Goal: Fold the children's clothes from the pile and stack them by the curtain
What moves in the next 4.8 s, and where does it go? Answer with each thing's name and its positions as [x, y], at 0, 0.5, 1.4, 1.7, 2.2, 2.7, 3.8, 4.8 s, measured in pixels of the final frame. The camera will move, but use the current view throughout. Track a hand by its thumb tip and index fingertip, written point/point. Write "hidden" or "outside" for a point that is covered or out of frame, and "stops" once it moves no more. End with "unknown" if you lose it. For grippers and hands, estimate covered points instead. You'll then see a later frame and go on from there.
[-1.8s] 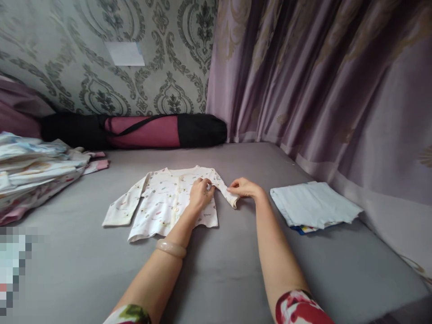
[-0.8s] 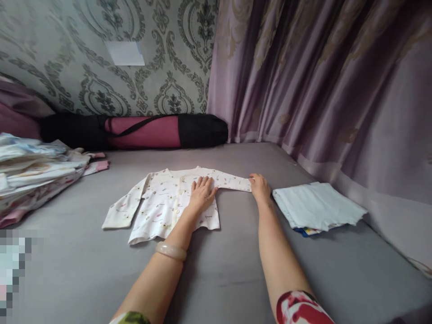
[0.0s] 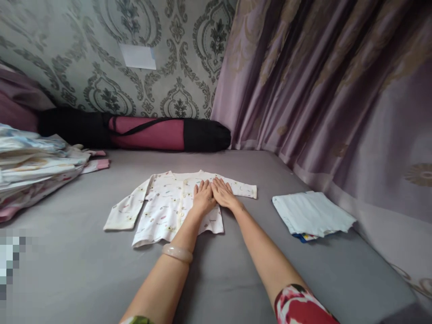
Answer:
white patterned baby shirt: [180, 205] [180, 206] [177, 204] [179, 204] [184, 201] [187, 201] [189, 201] [181, 204]
left hand: [214, 195]/[213, 183] [218, 193]/[213, 185] [142, 216]/[139, 211] [126, 232]/[124, 222] [96, 193]/[94, 195] [97, 181]/[94, 191] [130, 190]/[127, 183] [145, 239]/[138, 231]
right hand: [212, 184]/[212, 179] [241, 190]/[240, 183] [191, 179]/[199, 173] [192, 179]/[199, 172] [162, 182]/[160, 175] [148, 185]/[154, 174] [149, 184]/[152, 175] [224, 233]/[221, 215]

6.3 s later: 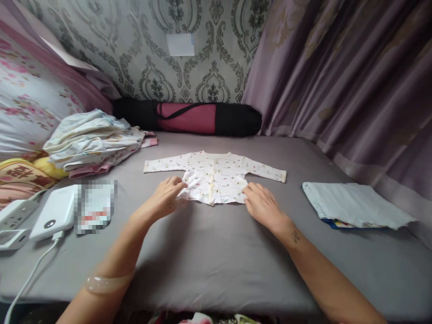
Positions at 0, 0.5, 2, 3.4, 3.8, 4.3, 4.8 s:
left hand: [187, 200]/[190, 191] [213, 206]/[208, 201] [207, 198]/[209, 187] [259, 213]/[257, 200] [261, 216]/[259, 202] [186, 189]/[187, 186] [179, 194]/[178, 197]
right hand: [246, 199]/[242, 200] [219, 192]/[219, 198] [221, 192]/[224, 179] [225, 178]/[225, 170] [226, 161]/[231, 155] [221, 163]/[224, 155] [189, 167]/[196, 160]

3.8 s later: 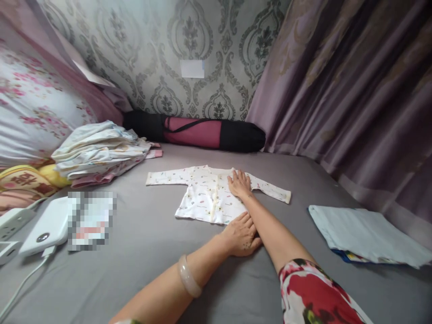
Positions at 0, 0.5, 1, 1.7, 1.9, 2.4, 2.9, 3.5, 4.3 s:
left hand: [265, 241]/[262, 225] [187, 206]/[188, 202] [180, 211]/[179, 214] [173, 208]/[170, 217] [170, 197]/[170, 201] [206, 215]/[207, 203] [194, 208]/[195, 197] [195, 207]/[193, 199] [215, 180]/[220, 174]
right hand: [229, 177]/[234, 171] [224, 179]/[227, 171] [192, 182]/[199, 175] [185, 196]/[193, 185] [175, 226]/[183, 207] [226, 213]/[225, 199] [256, 190]/[259, 183] [260, 195]/[256, 189] [278, 189]/[280, 187]

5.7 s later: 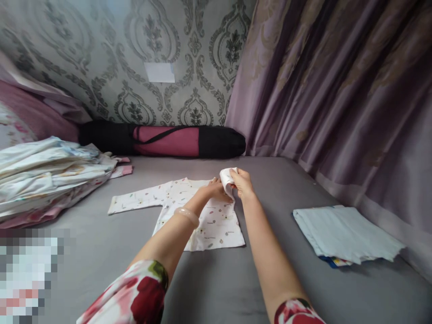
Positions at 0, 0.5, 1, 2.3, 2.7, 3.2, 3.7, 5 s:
left hand: [231, 203]/[231, 186] [193, 181]/[196, 183] [194, 189]/[198, 183] [175, 186]/[173, 184] [171, 187]/[169, 186] [169, 188]/[168, 187] [168, 188]/[167, 188] [122, 196]/[117, 196]
right hand: [228, 170]/[228, 173] [203, 178]/[204, 177] [221, 184]/[222, 178] [209, 190]/[216, 181] [194, 195]/[196, 186] [177, 193]/[185, 182] [175, 188]/[182, 178] [212, 185]/[219, 178]

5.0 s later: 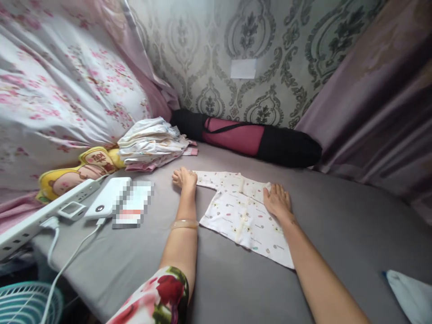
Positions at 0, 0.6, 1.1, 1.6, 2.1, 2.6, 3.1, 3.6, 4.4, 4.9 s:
left hand: [190, 172]/[186, 171] [188, 172]/[186, 172] [191, 157]/[190, 158] [210, 153]/[208, 156] [249, 163]/[247, 164] [224, 180]/[229, 170] [228, 184]/[236, 172] [241, 185]/[240, 180] [238, 189]/[236, 179] [232, 188]/[231, 178]
right hand: [266, 190]/[274, 186] [233, 181]/[230, 177] [217, 187]/[224, 174] [226, 176]/[230, 171] [266, 182]/[252, 184] [260, 186]/[256, 182] [262, 190]/[260, 181] [243, 193]/[244, 182] [253, 195]/[253, 186] [262, 197]/[263, 188]

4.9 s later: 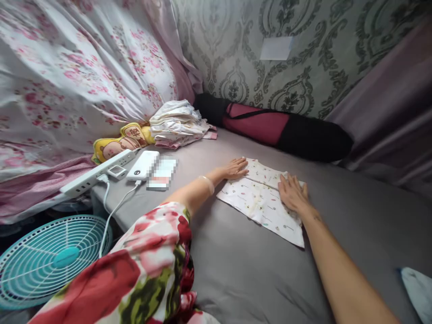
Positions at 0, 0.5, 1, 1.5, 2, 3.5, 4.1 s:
white patterned baby shirt: [263, 197] [262, 194] [265, 193] [262, 195] [262, 196] [266, 197] [266, 212]
left hand: [248, 172]/[248, 163] [261, 177]/[263, 168] [258, 199]/[260, 186] [248, 215]/[253, 201] [228, 208]/[233, 204] [227, 194]/[237, 198] [227, 208]/[232, 209]
right hand: [278, 183]/[279, 176] [271, 181]/[271, 172] [262, 200]/[264, 186] [251, 216]/[254, 198] [271, 232]/[267, 218] [310, 238]/[287, 222] [319, 260]/[295, 243]

